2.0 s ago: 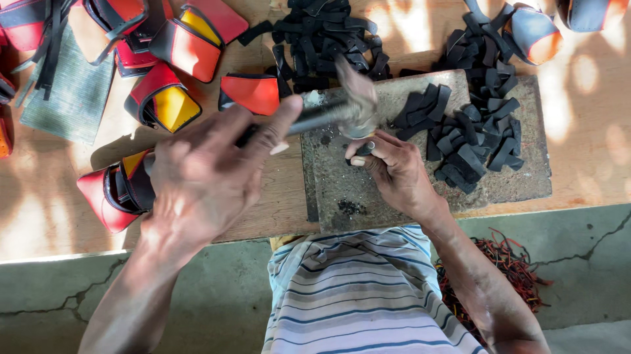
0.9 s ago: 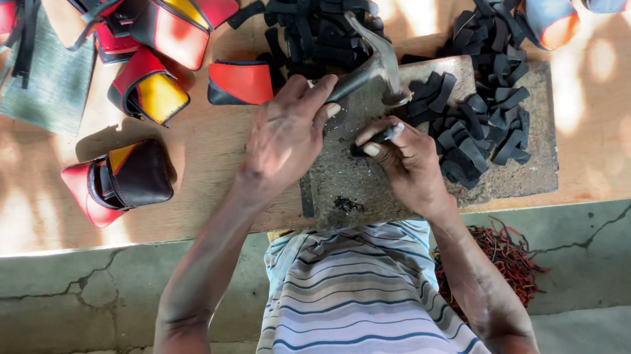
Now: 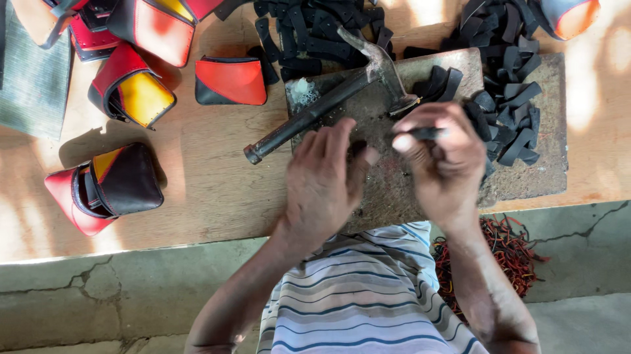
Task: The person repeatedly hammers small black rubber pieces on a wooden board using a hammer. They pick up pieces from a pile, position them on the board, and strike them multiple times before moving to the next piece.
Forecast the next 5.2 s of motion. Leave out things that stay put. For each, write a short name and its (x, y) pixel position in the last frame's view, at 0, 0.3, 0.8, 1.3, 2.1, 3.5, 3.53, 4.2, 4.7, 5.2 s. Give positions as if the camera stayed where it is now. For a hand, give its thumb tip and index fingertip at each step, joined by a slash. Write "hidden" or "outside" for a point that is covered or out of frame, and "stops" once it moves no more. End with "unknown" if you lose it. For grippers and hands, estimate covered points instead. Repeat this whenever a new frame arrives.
claw hammer with dark handle: (335, 97) (335, 97) (335, 97) (335, 97) (335, 97) (331, 103) (331, 103) (305, 123) (275, 131) (338, 161)
metal hole punch: (422, 133) (354, 91) (334, 73) (406, 132) (383, 142) (368, 148) (369, 147) (374, 149) (371, 155) (386, 148)
small black rubber strip: (358, 149) (363, 153) (346, 161) (358, 159) (353, 158) (348, 161) (348, 160) (356, 167) (358, 171) (363, 164)
left hand: (368, 151)/(351, 122) (361, 168)/(364, 136) (334, 177)/(333, 132) (347, 174)/(344, 130) (349, 175)/(340, 140) (311, 135)/(290, 119) (311, 132)/(287, 115) (262, 160)/(260, 121) (206, 204)/(214, 145) (226, 196)/(251, 147)
right hand: (397, 131)/(402, 123) (342, 99)/(345, 88) (311, 88)/(327, 75) (384, 138)/(394, 127) (368, 145)/(371, 136) (379, 161)/(361, 144) (380, 161)/(362, 145) (376, 160)/(363, 150) (379, 168)/(361, 157) (373, 162)/(355, 155)

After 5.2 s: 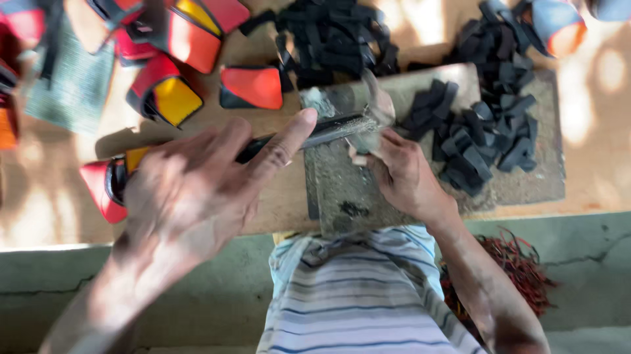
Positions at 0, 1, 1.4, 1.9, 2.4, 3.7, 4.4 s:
claw hammer with dark handle: (325, 131) (320, 93) stops
metal hole punch: (378, 142) (406, 129) (436, 123) (444, 134) (477, 133) (403, 130) (380, 140)
small black rubber strip: (358, 157) (368, 146) (367, 153) hidden hidden hidden hidden
small black rubber strip: hidden hidden hidden hidden (442, 75) (362, 144) (351, 149)
left hand: (232, 166)/(254, 119) (353, 162)/(348, 136) (352, 159)/(356, 152) (383, 83)/(399, 58) (432, 119)/(432, 93) (356, 161)/(349, 98) (304, 151)/(293, 105)
right hand: (367, 155)/(350, 146) (391, 133)/(393, 128) (420, 125)/(420, 119) (419, 134)/(423, 126) (465, 132)/(463, 125) (387, 134)/(388, 126) (363, 149)/(361, 141)

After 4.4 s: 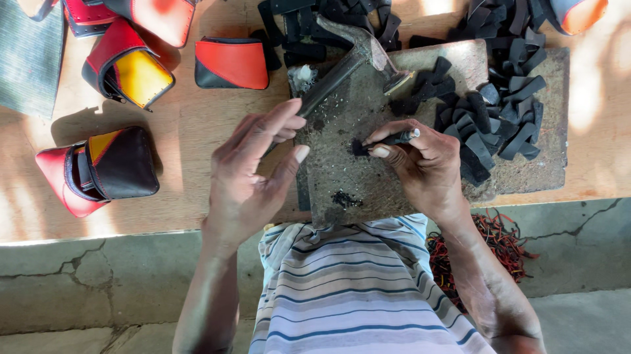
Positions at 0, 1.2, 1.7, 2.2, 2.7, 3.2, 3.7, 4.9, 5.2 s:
claw hammer with dark handle: (325, 87) (329, 87) (323, 118) (350, 122) (347, 71) (341, 59) (322, 80) stops
metal hole punch: (394, 139) (383, 142) (389, 151) (388, 149) (384, 141) (457, 116) (462, 113) (412, 130) (422, 129)
small black rubber strip: (361, 148) (358, 147) (367, 162) (370, 160) (366, 154) (378, 145) (373, 134) stops
left hand: (308, 151)/(298, 100) (328, 115)/(295, 82) (288, 147)/(291, 113) (280, 137)/(324, 99) (297, 119)/(323, 62) (351, 101)/(351, 83) (367, 134)/(380, 126) (366, 147)/(367, 82) (358, 152)/(360, 80)
right hand: (374, 147)/(372, 139) (369, 145)/(391, 120) (380, 157)/(383, 141) (384, 154)/(377, 144) (378, 150)/(375, 144) (433, 119)/(434, 113) (444, 113)/(443, 110) (389, 138)/(393, 125) (395, 138)/(396, 126)

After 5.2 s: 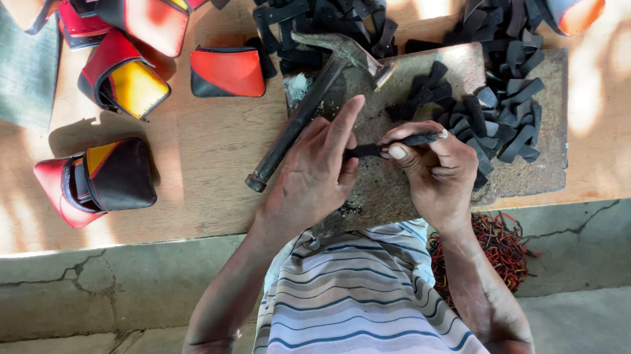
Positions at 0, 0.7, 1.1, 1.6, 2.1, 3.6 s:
claw hammer with dark handle: (313, 98) (313, 98) (313, 98) (313, 98) (313, 96) (352, 156)
metal hole punch: (416, 140) (395, 140) (390, 142) (387, 146) (380, 147) (385, 160)
small black rubber strip: (366, 150) (358, 156) (357, 157) (356, 157) (355, 159) (372, 178)
left hand: (353, 162)/(353, 93) (319, 162)/(311, 119) (312, 156)/(307, 119) (308, 147)/(297, 111) (304, 133)/(283, 106) (263, 183)/(287, 154)
right hand: (389, 148)/(391, 137) (369, 151)/(372, 141) (368, 151)/(369, 145) (374, 149)/(368, 146) (385, 152)/(376, 125) (383, 162)/(378, 151)

